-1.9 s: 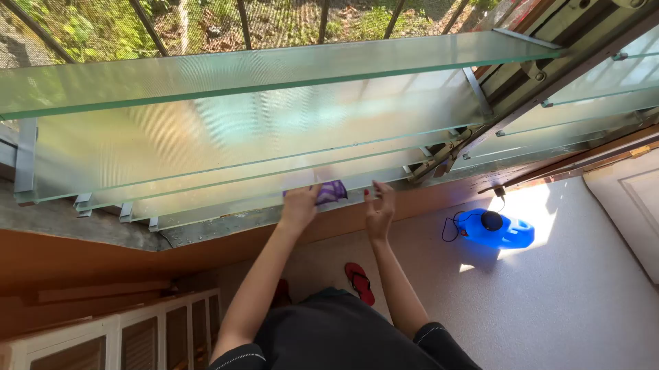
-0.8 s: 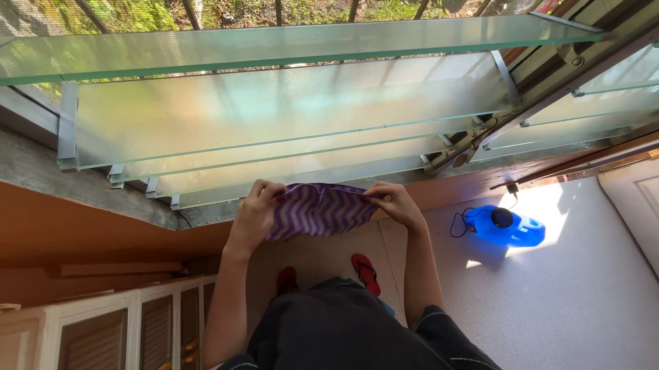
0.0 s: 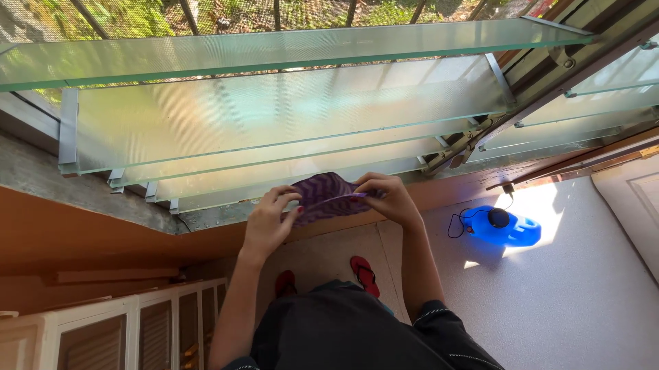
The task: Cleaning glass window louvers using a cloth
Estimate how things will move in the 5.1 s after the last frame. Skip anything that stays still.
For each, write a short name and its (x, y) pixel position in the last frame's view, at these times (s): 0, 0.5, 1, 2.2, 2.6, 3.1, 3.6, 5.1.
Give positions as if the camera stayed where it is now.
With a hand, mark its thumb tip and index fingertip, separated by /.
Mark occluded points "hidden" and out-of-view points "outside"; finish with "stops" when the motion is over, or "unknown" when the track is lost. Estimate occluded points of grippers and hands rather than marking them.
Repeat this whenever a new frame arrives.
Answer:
purple zigzag cloth: (327, 196) (337, 205) (342, 206) (327, 196) (327, 195) (327, 197) (333, 199) (370, 176)
left hand: (300, 206)/(301, 199) (329, 197)/(328, 198) (327, 204)/(323, 204) (282, 211)/(273, 181) (287, 222)/(272, 179) (320, 231)/(311, 181) (343, 239)/(315, 182) (257, 195)/(256, 189)
right hand: (355, 194)/(354, 195) (341, 183)/(339, 184) (366, 162)/(363, 163) (368, 198)/(382, 155) (371, 202)/(376, 163) (336, 218)/(335, 172) (334, 205)/(333, 182) (345, 178)/(349, 167)

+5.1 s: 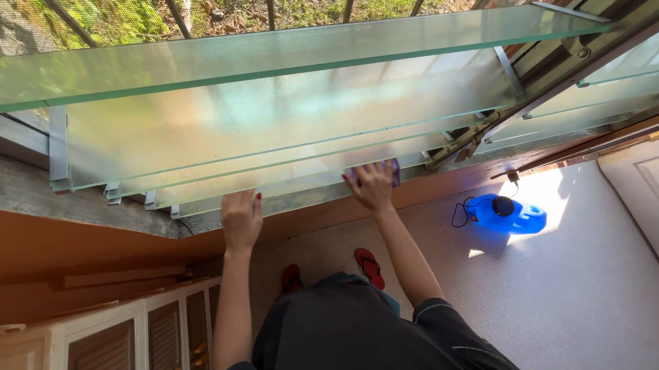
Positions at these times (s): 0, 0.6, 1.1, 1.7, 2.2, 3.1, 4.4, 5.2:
purple zigzag cloth: (373, 173) (285, 194) (403, 171) (321, 188) (346, 181) (355, 178) (353, 177) (411, 165)
left hand: (258, 197)/(257, 191) (248, 202)/(233, 190) (248, 203)/(234, 192) (248, 203)/(234, 191) (247, 202)/(234, 191) (237, 200)/(236, 192) (221, 204)/(220, 199) (220, 205)/(220, 198)
right hand: (347, 175)/(351, 164) (257, 204)/(259, 188) (397, 160)/(396, 157) (302, 187)/(303, 178) (334, 181)/(334, 173) (342, 177)/(343, 170) (336, 179)/(339, 173) (400, 161)/(400, 162)

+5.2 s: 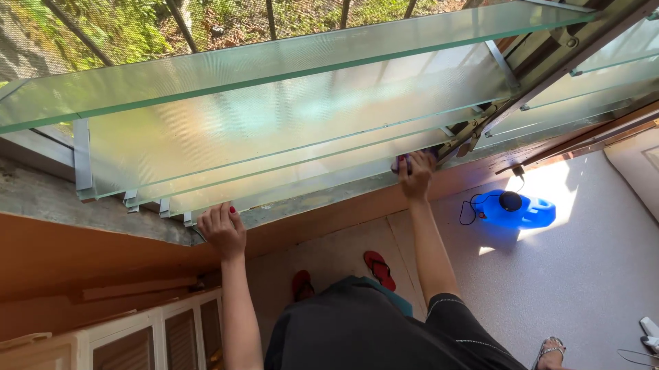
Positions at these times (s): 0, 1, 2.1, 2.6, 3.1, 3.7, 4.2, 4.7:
purple zigzag cloth: (414, 160) (413, 162) (373, 169) (324, 186) (359, 175) (379, 170) (285, 199) (403, 162)
right hand: (404, 157)/(403, 158) (401, 159)/(402, 158) (356, 168)/(362, 167) (308, 191)/(303, 182) (344, 177)/(347, 172) (366, 168)/(369, 174) (265, 207)/(264, 192) (392, 158)/(395, 161)

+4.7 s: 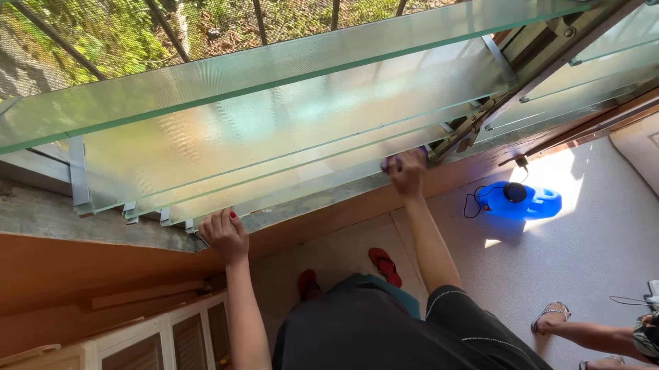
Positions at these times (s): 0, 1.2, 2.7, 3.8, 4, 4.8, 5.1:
purple zigzag cloth: (405, 159) (372, 172) (292, 199) (242, 208) (234, 210) (308, 193) (291, 199)
left hand: (230, 213)/(231, 207) (230, 213)/(230, 206) (230, 214)/(230, 207) (206, 229)/(204, 216) (215, 220)/(215, 210) (240, 214)/(234, 207) (242, 215)/(234, 207)
right hand: (394, 156)/(396, 158) (354, 177)/(358, 168) (273, 207)/(270, 195) (206, 226)/(217, 225) (216, 231)/(218, 226) (292, 205)/(289, 188) (273, 210)/(270, 195)

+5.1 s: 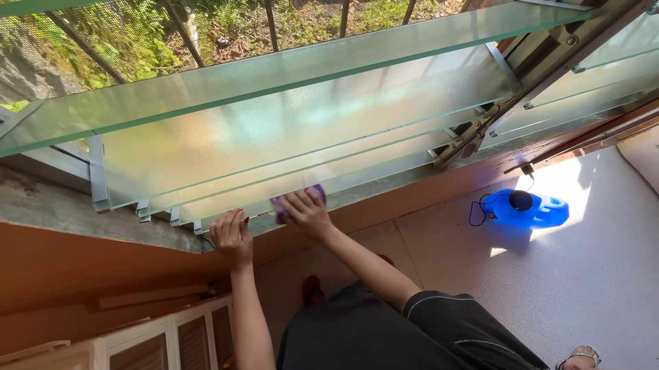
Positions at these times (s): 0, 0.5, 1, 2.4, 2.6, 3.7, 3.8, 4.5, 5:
purple zigzag cloth: (299, 202) (398, 170) (280, 207) (404, 170) (405, 169) (332, 191) (303, 201) (409, 167) (306, 199)
right hand: (280, 213)/(278, 198) (382, 171)/(385, 166) (262, 216)/(258, 203) (388, 175)/(389, 167) (390, 169)/(392, 166) (315, 194)/(318, 191) (284, 207)/(286, 200) (394, 162)/(398, 168) (288, 204)/(292, 201)

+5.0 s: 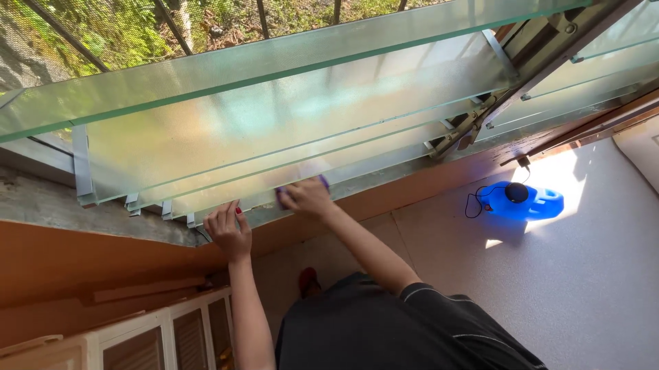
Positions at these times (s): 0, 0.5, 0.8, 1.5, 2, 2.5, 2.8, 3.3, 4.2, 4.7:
purple zigzag cloth: (303, 191) (371, 166) (282, 201) (336, 182) (391, 162) (288, 198) (353, 176) (310, 188) (351, 175) (233, 207)
left hand: (236, 208)/(238, 201) (237, 208)/(239, 200) (236, 208)/(238, 200) (237, 207)/(239, 200) (237, 209)/(239, 201) (239, 208)/(239, 200) (238, 208)/(239, 201) (237, 208)/(238, 199) (239, 208)/(241, 203) (201, 232)/(216, 227)
right hand: (284, 196)/(288, 193) (351, 167)/(358, 168) (266, 216)/(261, 201) (320, 188)/(319, 176) (379, 159)/(381, 167) (268, 207)/(266, 195) (337, 181)/(336, 172) (288, 190)/(295, 191) (332, 178)/(335, 177) (210, 226)/(213, 221)

